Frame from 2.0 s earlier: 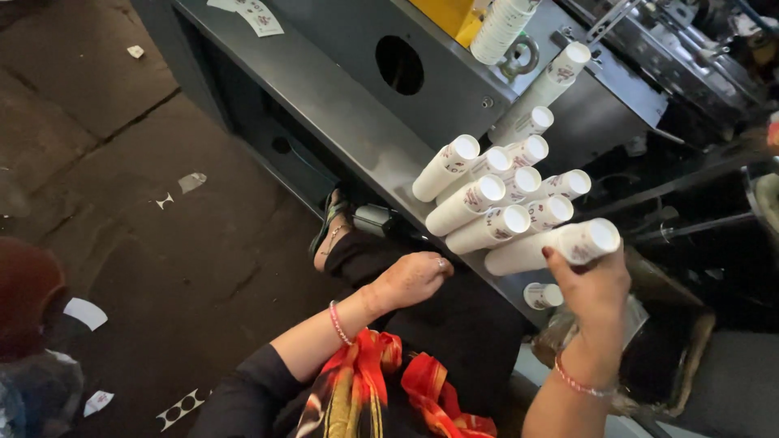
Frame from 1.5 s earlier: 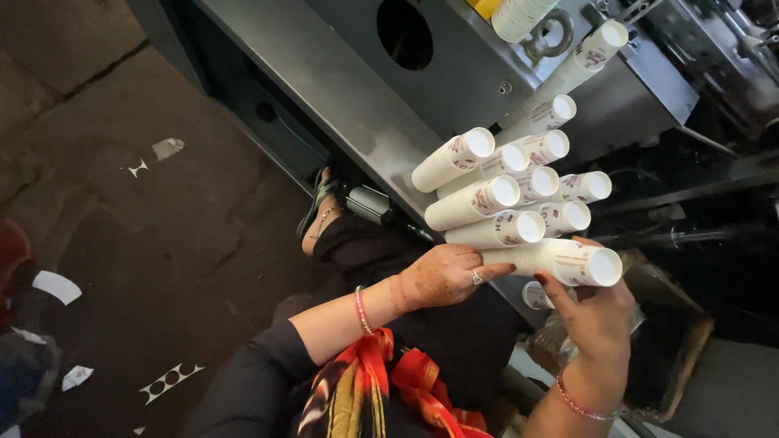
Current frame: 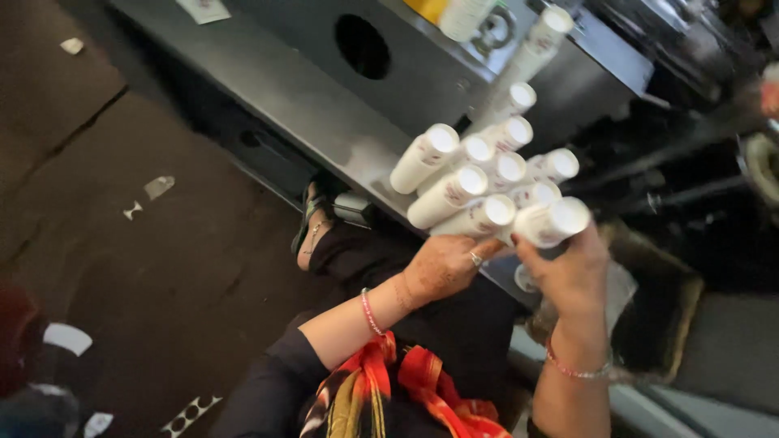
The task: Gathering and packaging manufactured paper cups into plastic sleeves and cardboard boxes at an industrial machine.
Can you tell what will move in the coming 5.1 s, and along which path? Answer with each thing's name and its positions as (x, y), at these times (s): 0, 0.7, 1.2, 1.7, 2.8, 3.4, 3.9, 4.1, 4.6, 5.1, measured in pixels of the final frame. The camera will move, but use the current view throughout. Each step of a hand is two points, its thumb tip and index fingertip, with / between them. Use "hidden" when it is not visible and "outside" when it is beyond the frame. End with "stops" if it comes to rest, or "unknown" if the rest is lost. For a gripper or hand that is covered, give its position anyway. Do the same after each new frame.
stack of paper cups: (523, 229) (526, 231) (526, 231) (526, 231) (526, 231) (526, 231) (526, 231) (526, 231) (526, 231) (488, 252)
single paper cup: (525, 279) (525, 279) (500, 295) (367, 155) (386, 123) stops
short stack of paper cups: (556, 220) (583, 209) stops
clear plastic sleeve: hidden hidden hidden (623, 261) (551, 327) (483, 366) (513, 353) (511, 363) (537, 309) (508, 235)
left hand: (479, 257)/(502, 240) (444, 278)/(461, 265) (492, 311)/(494, 277) (372, 167)/(362, 153) (551, 293)/(553, 294) (466, 340)/(473, 331) (501, 308)/(523, 301) (493, 316)/(489, 323) (516, 334)/(517, 332) (452, 251)/(453, 250)
right hand: (522, 242)/(564, 215) (561, 254)/(575, 236) (499, 303)/(512, 285) (596, 280)/(601, 265) (579, 305)/(574, 300) (644, 262)/(652, 259) (531, 334)/(534, 334) (529, 316)/(515, 323) (528, 263)/(525, 268) (490, 259)/(492, 245)

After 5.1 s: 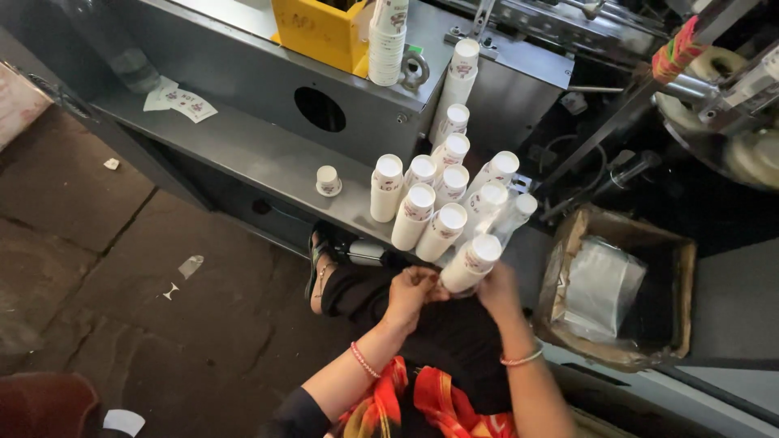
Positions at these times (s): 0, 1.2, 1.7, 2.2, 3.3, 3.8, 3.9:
stack of paper cups: (470, 264) (585, 394) hidden hidden hidden hidden hidden
clear plastic sleeve: (484, 243) (585, 394) hidden hidden hidden hidden hidden
clear plastic sleeve: hidden hidden (581, 250) (537, 316) (483, 335) (480, 360) (478, 363)
left hand: (435, 271)/(436, 270) (479, 300)/(483, 299) (453, 293)/(455, 296) (505, 282)/(510, 287) (466, 331)/(481, 317) (457, 311)/(452, 327) (463, 316)/(454, 333)
right hand: (476, 270)/(473, 256) (599, 388)/(612, 381) (564, 275)/(559, 265) (562, 322)/(557, 320) (504, 295)/(509, 269) (495, 320)/(488, 327) (485, 327)/(484, 329)

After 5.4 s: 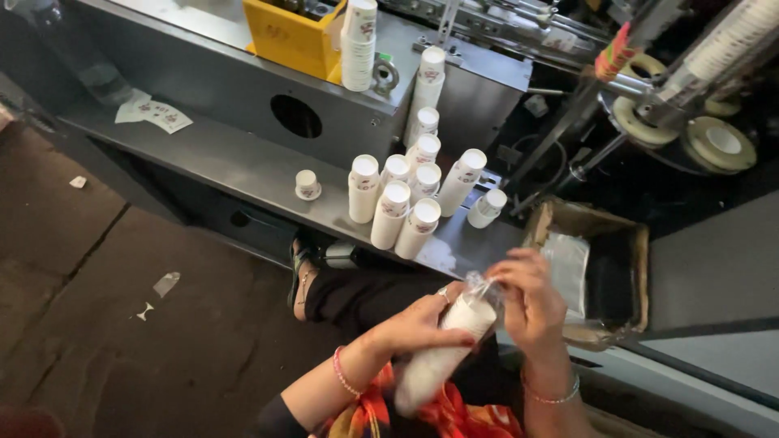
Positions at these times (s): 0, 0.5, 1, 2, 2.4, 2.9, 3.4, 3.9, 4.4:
stack of paper cups: (444, 350) (574, 384) hidden hidden hidden hidden hidden hidden hidden
stack of paper cups: (460, 181) (460, 181) (460, 181) (460, 181) (472, 193) (453, 243) (453, 243) (453, 243) (464, 271)
clear plastic sleeve: (448, 344) (570, 389) hidden hidden hidden hidden hidden hidden hidden
clear plastic sleeve: hidden hidden (573, 264) (481, 339) (446, 357) (463, 349) (464, 358) (484, 318) (481, 256)
left hand: (468, 323)/(471, 300) (470, 315)/(473, 312) (461, 308)/(462, 309) (472, 285)/(460, 292) (437, 310)/(424, 315) (438, 316)/(456, 302) (450, 314)/(450, 323) (452, 305)/(454, 301) (433, 269)/(436, 268)
right hand: (490, 285)/(491, 283) (585, 393)/(590, 386) (557, 291)/(551, 278) (510, 254)/(506, 247) (464, 217)/(483, 193) (470, 294)/(477, 269) (476, 315)/(475, 323) (473, 276)/(470, 284) (461, 259)/(462, 254)

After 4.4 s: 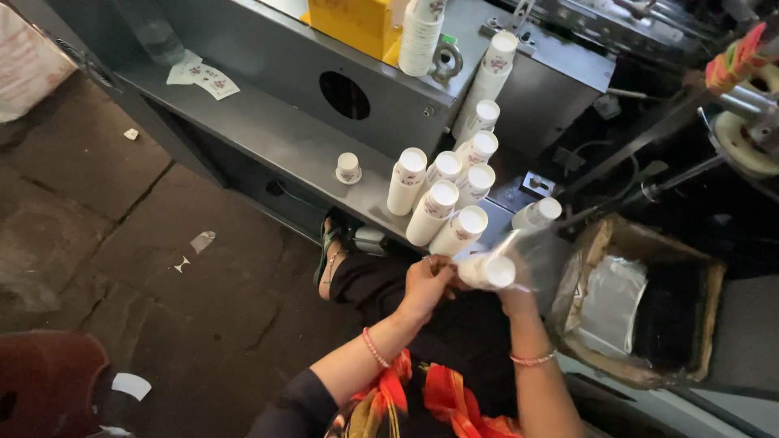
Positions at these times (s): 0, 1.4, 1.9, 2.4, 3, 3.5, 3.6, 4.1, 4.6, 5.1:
long stack of paper cups: hidden outside hidden hidden (487, 257) (521, 245) (519, 248) (504, 247) (498, 255) (492, 256)
short stack of paper cups: hidden hidden hidden hidden hidden (526, 243) (519, 246) (499, 232) (474, 234) (476, 233)
right hand: (484, 258)/(485, 253) (726, 339)/(710, 338) unknown

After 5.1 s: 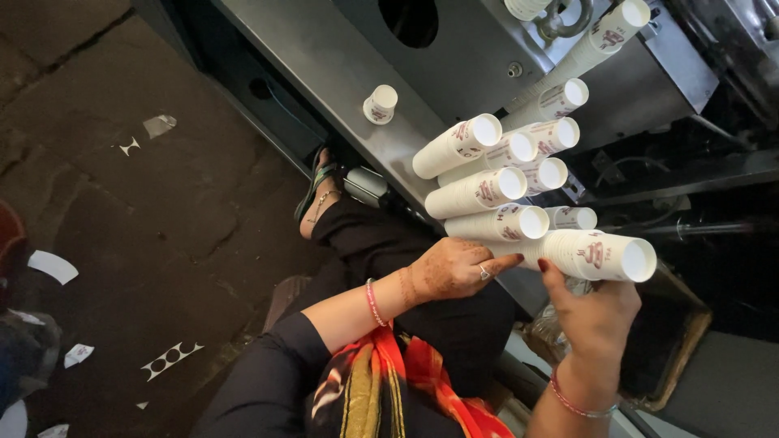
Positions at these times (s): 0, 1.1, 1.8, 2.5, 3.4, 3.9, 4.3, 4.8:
long stack of paper cups: (548, 253) (542, 234) (532, 234) (500, 321) (537, 355) (532, 356) (534, 354) (547, 354)
short stack of paper cups: (609, 257) (703, 222) (769, 218) stops
left hand: (493, 267)/(519, 254) (490, 261)/(505, 247) (485, 256)/(499, 245) (504, 312)/(517, 308) (504, 360)/(506, 338) (496, 365)/(495, 343) (491, 365)/(490, 344) (487, 351)/(483, 333)
right hand: (543, 263)/(582, 242) (603, 215)/(641, 201) (487, 251)/(512, 232) (512, 335)/(512, 301) (556, 373)/(539, 320) (537, 384)/(527, 328) (536, 380)/(533, 325) (541, 380)/(559, 331)

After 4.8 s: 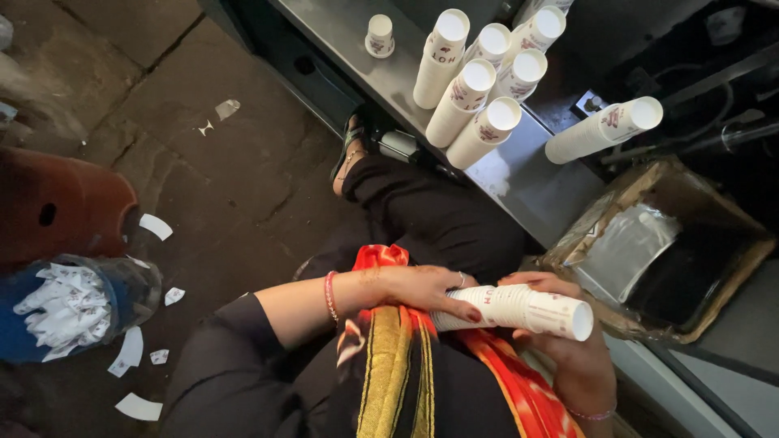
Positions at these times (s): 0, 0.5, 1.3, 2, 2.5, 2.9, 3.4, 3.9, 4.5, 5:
long stack of paper cups: (511, 310) (536, 301) (577, 312) (600, 322) (624, 326) (614, 327) (636, 328) (629, 339) (650, 329) (520, 215)
left hand: (474, 320)/(477, 305) (494, 311)/(494, 272) (505, 309)/(519, 265) (513, 310)/(532, 267) (516, 308)/(528, 258) (513, 299)/(526, 258) (515, 305)/(527, 255) (513, 284)/(520, 268) (501, 261)/(509, 268) (458, 210)/(464, 214)
right hand: (513, 339)/(532, 290) (537, 327)/(564, 279) (552, 329)/(573, 284) (562, 331)/(598, 286) (590, 332)/(626, 288) (569, 326)/(610, 289) (589, 325)/(633, 293) (553, 316)/(611, 292) (575, 305)/(629, 284) (490, 227)/(515, 214)

